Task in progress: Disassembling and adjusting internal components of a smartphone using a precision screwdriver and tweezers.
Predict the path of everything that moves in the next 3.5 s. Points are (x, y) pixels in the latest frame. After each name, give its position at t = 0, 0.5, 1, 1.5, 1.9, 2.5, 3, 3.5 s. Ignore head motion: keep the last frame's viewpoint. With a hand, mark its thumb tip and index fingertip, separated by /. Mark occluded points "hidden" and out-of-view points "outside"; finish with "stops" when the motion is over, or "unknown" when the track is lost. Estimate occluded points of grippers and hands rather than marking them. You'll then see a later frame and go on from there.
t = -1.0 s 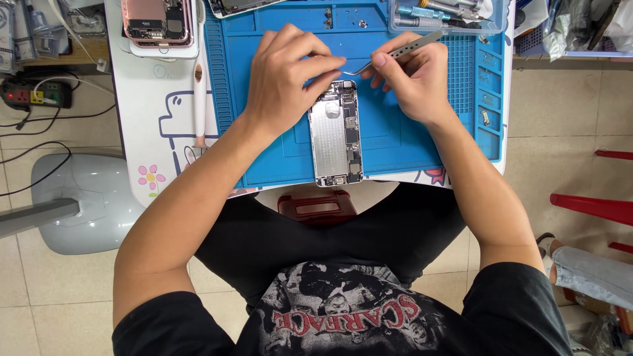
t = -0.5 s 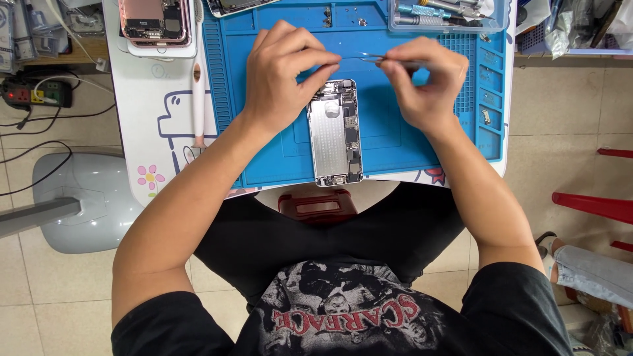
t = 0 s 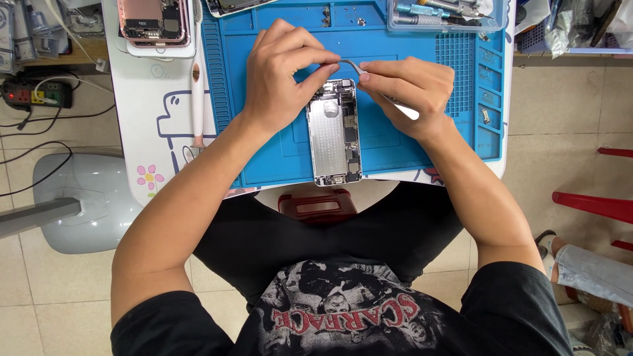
curved metal tweezers: (381, 91) (379, 92) (378, 93) (384, 89) (388, 86) (406, 68) (398, 74) (397, 73)
left hand: (343, 63)/(340, 58) (343, 64)/(340, 60) (345, 65)/(339, 61) (345, 67)/(342, 62) (342, 66)/(340, 69) (345, 93)/(346, 85) (336, 89)/(338, 84) (333, 89)/(337, 82)
right hand: (361, 82)/(360, 81) (362, 84)/(360, 83) (362, 84)/(359, 83) (358, 82)/(364, 81) (360, 84)/(365, 79) (384, 67)/(381, 75) (374, 75)/(373, 79) (373, 74)/(373, 77)

